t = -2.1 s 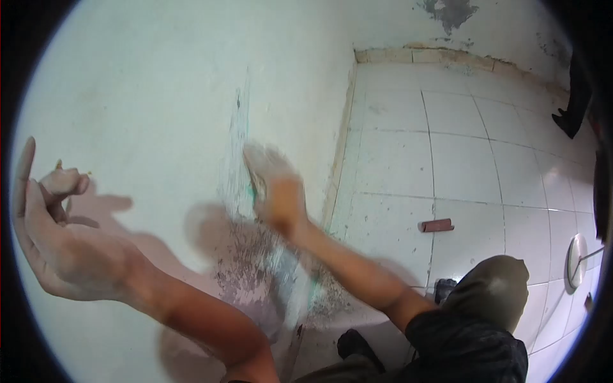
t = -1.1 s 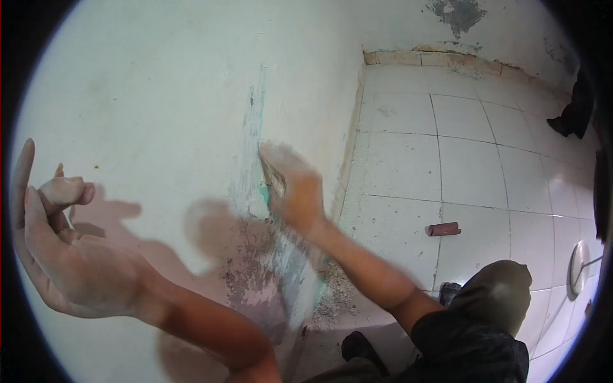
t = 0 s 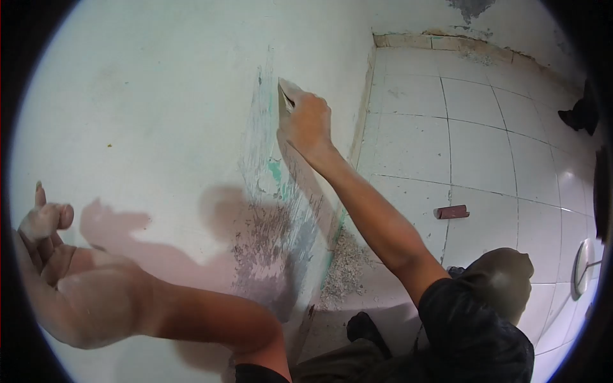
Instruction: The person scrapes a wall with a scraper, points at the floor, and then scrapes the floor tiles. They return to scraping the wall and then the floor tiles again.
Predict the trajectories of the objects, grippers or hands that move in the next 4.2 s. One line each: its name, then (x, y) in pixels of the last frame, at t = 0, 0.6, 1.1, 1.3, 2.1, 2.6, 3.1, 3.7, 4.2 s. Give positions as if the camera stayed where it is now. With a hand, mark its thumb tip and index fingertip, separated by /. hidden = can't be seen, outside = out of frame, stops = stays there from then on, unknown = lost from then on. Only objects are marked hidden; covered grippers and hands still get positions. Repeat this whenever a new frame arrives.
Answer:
flat scraper blade: (284, 100) (277, 147) (278, 128) (272, 89) (272, 134) (265, 109) (273, 72) (270, 69) (267, 27)
left hand: (34, 248)/(43, 206) (51, 221)/(65, 185) unknown
right hand: (289, 112)/(283, 97) (286, 155)/(276, 124) (285, 130)/(279, 103) (280, 96)/(273, 76) (279, 125)/(273, 96) (275, 106)/(267, 74) (280, 85)/(272, 52) (279, 75)/(271, 47) (278, 47)/(270, 33)

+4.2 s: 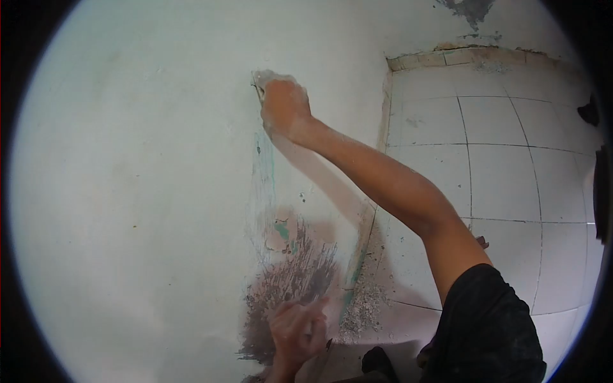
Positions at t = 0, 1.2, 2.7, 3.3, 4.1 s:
flat scraper blade: (259, 90) (262, 106) (418, 236) (490, 188) (411, 236)
left hand: (311, 313)/(317, 297) (347, 338)/(350, 328) (380, 362)/(384, 339) (376, 366)/(384, 345) (393, 360)/(402, 338)
right hand: (272, 111)/(265, 95) (275, 123)/(269, 93) (425, 246)/(424, 243) (491, 186)/(493, 179) (415, 237)/(423, 233)

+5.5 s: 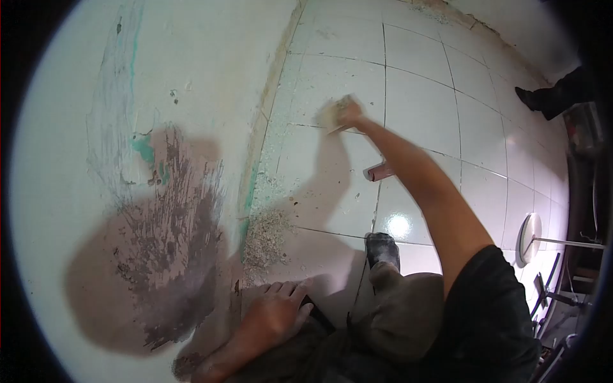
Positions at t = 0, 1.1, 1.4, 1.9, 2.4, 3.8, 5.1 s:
flat scraper blade: (332, 116) (311, 113) (437, 129) (303, 153) (470, 159) (450, 125) (459, 120)
left hand: (311, 310)/(310, 280) (316, 301)/(313, 270) (311, 300)/(309, 272) (318, 296)/(317, 267) (306, 279)/(301, 254) (284, 281)/(277, 257) (292, 299)/(282, 276)
right hand: (333, 120)/(337, 108) (313, 118)/(316, 100) (438, 122)/(441, 121) (305, 157)/(305, 141) (472, 163)/(474, 158) (452, 131)/(456, 126) (456, 121)/(461, 120)

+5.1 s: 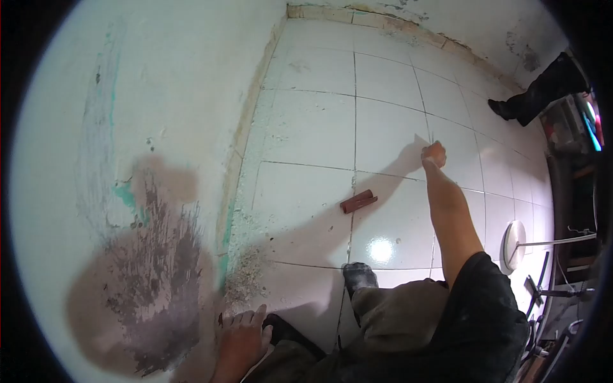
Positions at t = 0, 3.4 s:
flat scraper blade: (430, 144) (358, 161)
left hand: (271, 330)/(261, 308) (277, 315)/(273, 293)
right hand: (427, 145)/(432, 143) (354, 175)/(358, 162)

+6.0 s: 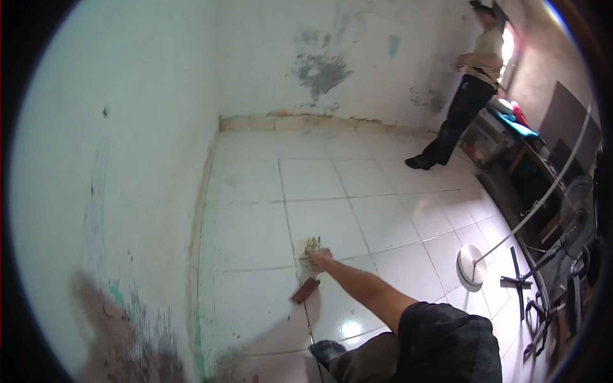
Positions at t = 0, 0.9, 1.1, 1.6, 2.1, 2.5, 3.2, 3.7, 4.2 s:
flat scraper blade: (309, 250) (315, 218) (342, 222) (262, 204) (210, 255) (291, 231) (286, 212) (227, 235) (221, 237)
left hand: outside/(255, 379) outside outside/(255, 381) outside/(247, 382) outside/(261, 381) outside outside stops
right hand: (304, 262)/(315, 258) (314, 226)/(315, 221) (342, 232)/(344, 227) (267, 209)/(268, 204) (214, 258)/(212, 252) (288, 232)/(294, 225) (286, 218)/(288, 216) (228, 243)/(229, 235) (222, 245)/(222, 237)

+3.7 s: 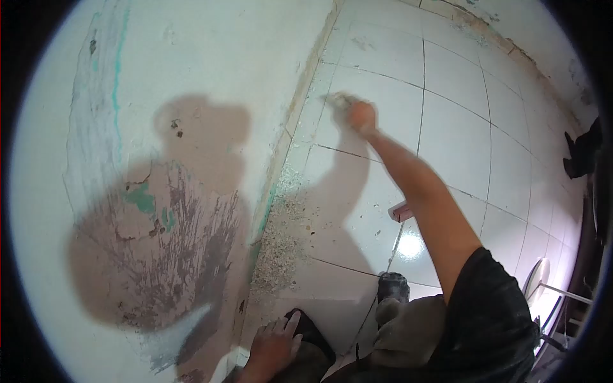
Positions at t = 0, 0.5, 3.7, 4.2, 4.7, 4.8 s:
flat scraper blade: (341, 103) (333, 105) hidden (318, 210) (308, 210) (309, 206)

